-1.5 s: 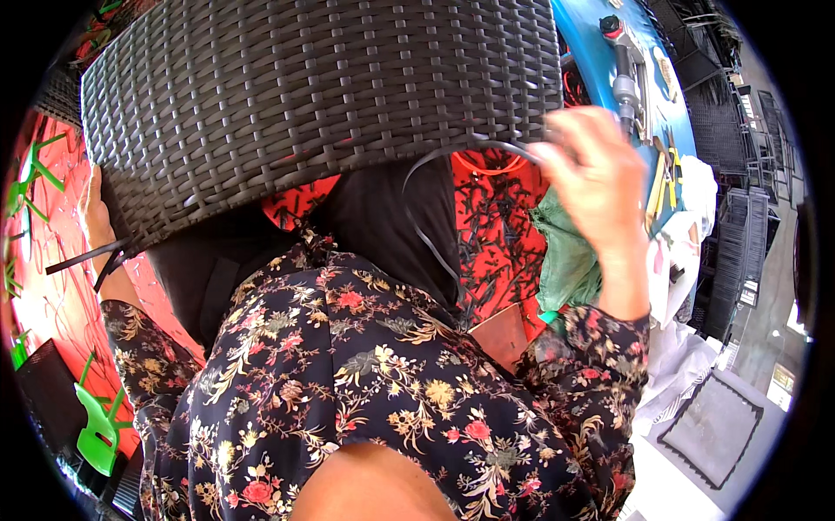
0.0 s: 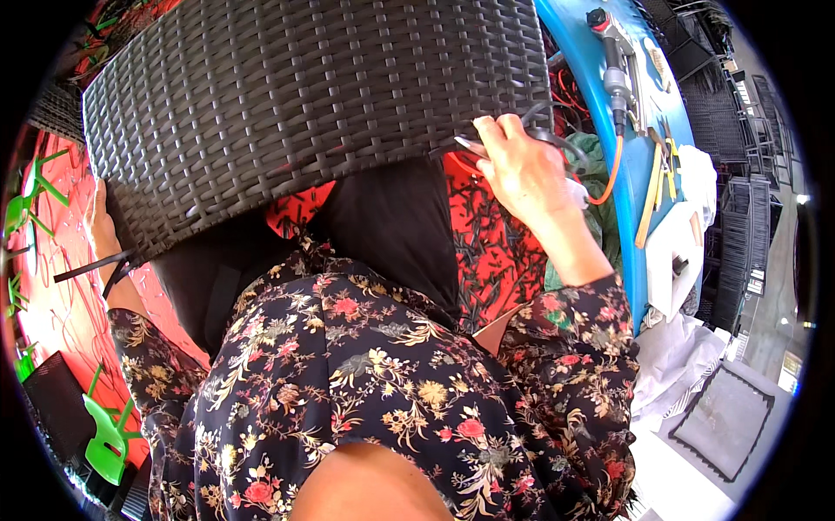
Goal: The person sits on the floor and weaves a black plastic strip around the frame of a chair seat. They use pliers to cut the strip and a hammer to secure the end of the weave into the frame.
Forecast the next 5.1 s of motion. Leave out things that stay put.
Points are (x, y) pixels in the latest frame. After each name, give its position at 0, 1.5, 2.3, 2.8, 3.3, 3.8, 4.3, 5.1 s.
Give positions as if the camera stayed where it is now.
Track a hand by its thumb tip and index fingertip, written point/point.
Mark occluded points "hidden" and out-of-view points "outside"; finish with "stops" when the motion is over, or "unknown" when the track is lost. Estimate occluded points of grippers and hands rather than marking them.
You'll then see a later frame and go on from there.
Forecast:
black plastic strip: (555, 141) (482, 252) (476, 151) (436, 123) (428, 125) (534, 184) (548, 193) (551, 189)
pointed metal weaving tool: (472, 147) (533, 154) (547, 169) (528, 176) (507, 176) hidden hidden (605, 215)
right hand: (491, 157)/(491, 129) (524, 159)/(515, 173) (540, 174)/(533, 189) (528, 177)/(538, 172) (512, 184)/(521, 182) (551, 163)/(552, 163) (580, 221)/(592, 224) (604, 226)/(614, 213)

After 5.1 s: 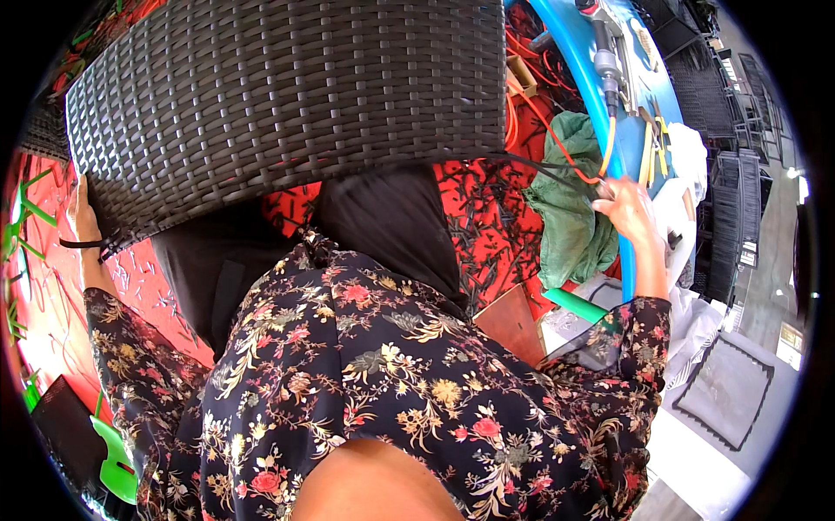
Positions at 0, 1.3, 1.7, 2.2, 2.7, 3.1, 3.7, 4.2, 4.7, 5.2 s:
black woven chair frame: (294, 91) (277, 86) (308, 80) (267, 88) (230, 14) outside outside outside outside outside
black plastic strip: (541, 167) (512, 169) (481, 152) (443, 216) hidden hidden hidden hidden hidden hidden
pointed metal weaving tool: (598, 190) hidden (513, 144) (478, 158) hidden hidden hidden hidden hidden hidden
left hand: (81, 185)/(85, 175) (70, 186)/(69, 196) (168, 165)/(164, 147) (385, 173)/(404, 144) (294, 94)/(314, 60) (334, 1)/outside outside outside outside outside
right hand: (597, 201)/(607, 187) (513, 166)/(522, 146) (489, 148)/(487, 144) (444, 158)/(434, 146) (391, 101)/(394, 79) (450, 12)/outside outside outside outside outside

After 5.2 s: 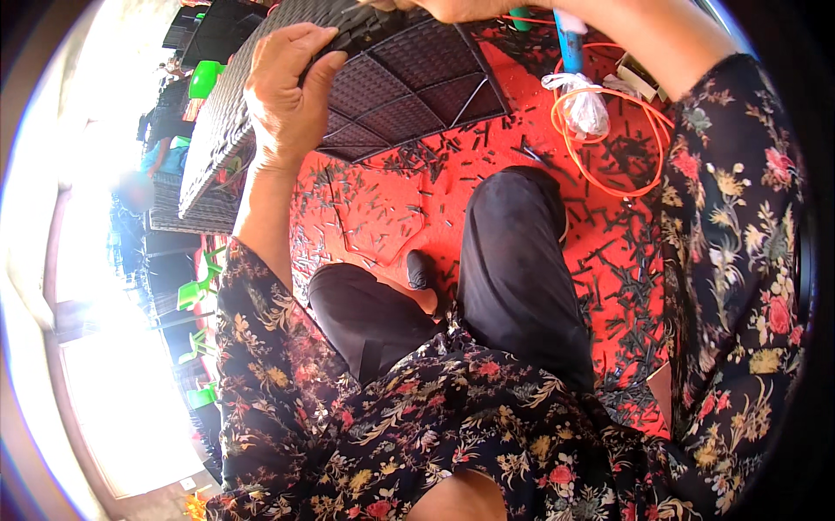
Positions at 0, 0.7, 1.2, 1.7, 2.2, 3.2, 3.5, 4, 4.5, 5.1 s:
black woven chair frame: (365, 91) (322, 95) (293, 153) (261, 282) (279, 295) (273, 330) (277, 332) (286, 333) (286, 350) (279, 339)
black plastic strip: hidden (489, 143) (489, 143) (489, 143) (489, 143) (448, 446) (435, 462) (403, 484) (391, 486) (403, 475)
pointed metal weaving tool: hidden (426, 48) (392, 127) hidden hidden (381, 322) (371, 358) (360, 386) (360, 400) (352, 389)
left hand: (343, 53)/(334, 34) (367, 156)/(361, 133) (338, 200)/(310, 181) (328, 304)/(281, 307) (362, 365)/(331, 368) (323, 391)/(317, 394) (312, 391)/(317, 396) (313, 399)/(313, 404) (310, 413)/(315, 420) (310, 404)/(315, 409)
right hand: outside/(414, 2) (391, 77)/(413, 95) (332, 110)/(350, 122) (221, 257)/(246, 244) (284, 357)/(281, 330) (388, 344)/(395, 351) (372, 375)/(385, 372) (361, 398)/(375, 395) (364, 411)/(376, 412) (357, 404)/(368, 408)

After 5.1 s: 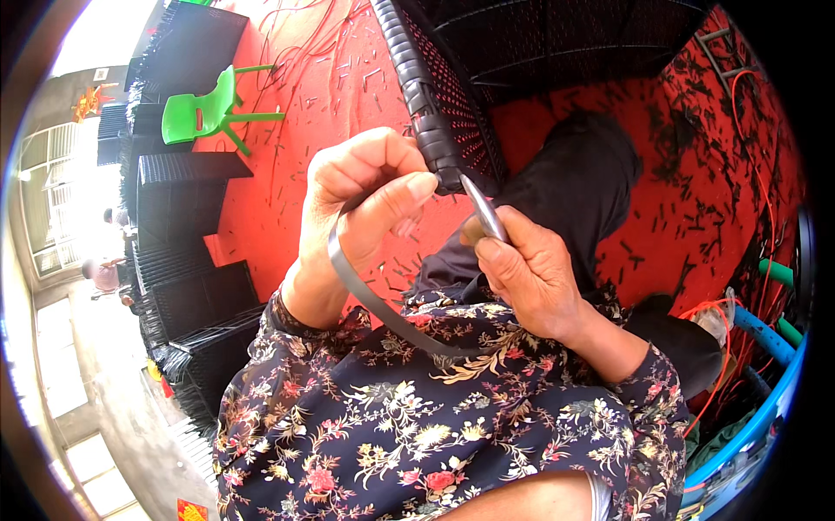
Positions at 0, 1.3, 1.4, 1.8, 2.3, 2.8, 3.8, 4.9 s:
black woven chair frame: (509, 59) (531, 59) (533, 62) (529, 65) (529, 64) stops
black plastic strip: (365, 297) (412, 264) (413, 268) (392, 274) (380, 290) (366, 304) (353, 304) (365, 307)
pointed metal weaving tool: (484, 211) (536, 228) (533, 225) (533, 202) (512, 221) stops
left hand: (427, 178)/(422, 191) (438, 180)/(430, 218) (438, 183)/(430, 220) (429, 186)/(417, 214) (435, 186)/(422, 218) (444, 200)/(434, 225) (436, 197)/(428, 227) (442, 200)/(431, 228)
right hand: (478, 242)/(469, 249) (529, 259)/(527, 239) (526, 256)/(523, 238) (528, 233)/(510, 234) (519, 250)/(499, 247) (512, 255)/(500, 253) (511, 254)/(492, 262) (503, 257)/(495, 247)

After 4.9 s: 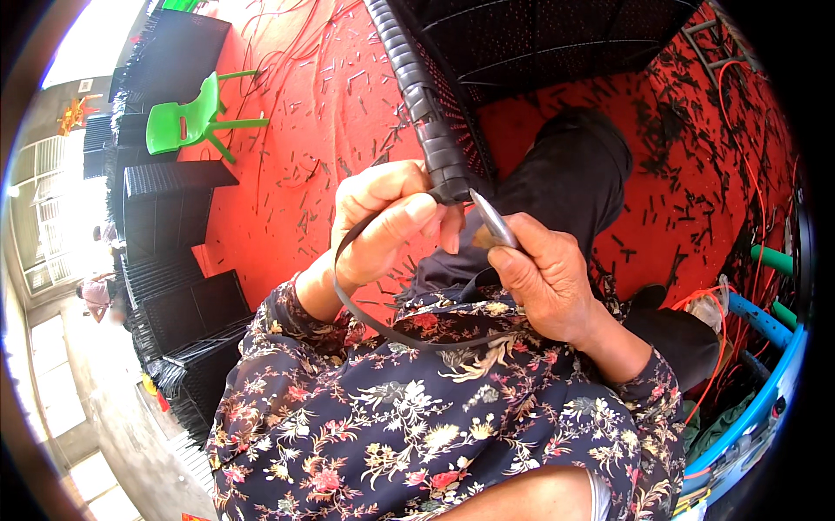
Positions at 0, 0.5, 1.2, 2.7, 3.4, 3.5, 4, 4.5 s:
black woven chair frame: (502, 55) (518, 57) (533, 64) (485, 56) (487, 51) stops
black plastic strip: (355, 310) (392, 308) (404, 305) (324, 305) (343, 295) (348, 287) (364, 227) (319, 269)
pointed metal weaving tool: (494, 221) (544, 235) (553, 246) (468, 208) (470, 207) (475, 208) (460, 196) (545, 173)
left hand: (424, 201)/(415, 229) (431, 199)/(429, 228) (444, 193)/(449, 218) (396, 186)/(404, 210) (403, 180)/(407, 217) (406, 179)/(407, 218) (402, 161)/(387, 205) (404, 167)/(415, 216)
right hand: (489, 255)/(481, 245) (539, 265)/(529, 252) (547, 276)/(539, 265) (468, 244)/(454, 256) (468, 248)/(446, 238) (463, 245)/(455, 222) (458, 232)/(437, 246) (502, 198)/(494, 201)

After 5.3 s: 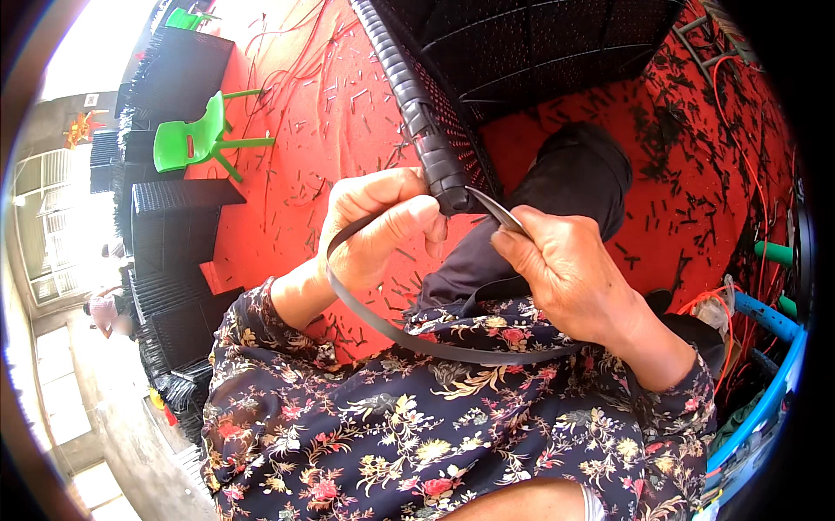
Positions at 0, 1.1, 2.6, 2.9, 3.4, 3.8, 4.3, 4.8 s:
black woven chair frame: (496, 65) (494, 54) (518, 12) (532, 22) (528, 36) (526, 39) (526, 39) (522, 18)
black plastic strip: (385, 328) (398, 341) (373, 271) (376, 237) (389, 282) (381, 293) (377, 295) (346, 299)
pointed metal weaving tool: (501, 215) (522, 234) (504, 155) (657, 127) (514, 173) (515, 190) (518, 182) (495, 145)
left hand: (425, 202)/(424, 227) (446, 219)/(450, 232) (456, 145)/(456, 178) (459, 148)/(451, 153) (440, 146)/(456, 168) (449, 160)/(455, 187) (449, 161)/(452, 196) (430, 129)/(448, 156)
right hand: (500, 237)/(513, 250) (515, 264)/(519, 283) (516, 175)/(497, 168) (649, 139)/(619, 124) (521, 201)/(519, 186) (520, 219)/(520, 199) (523, 216)/(522, 200) (502, 167)/(493, 172)

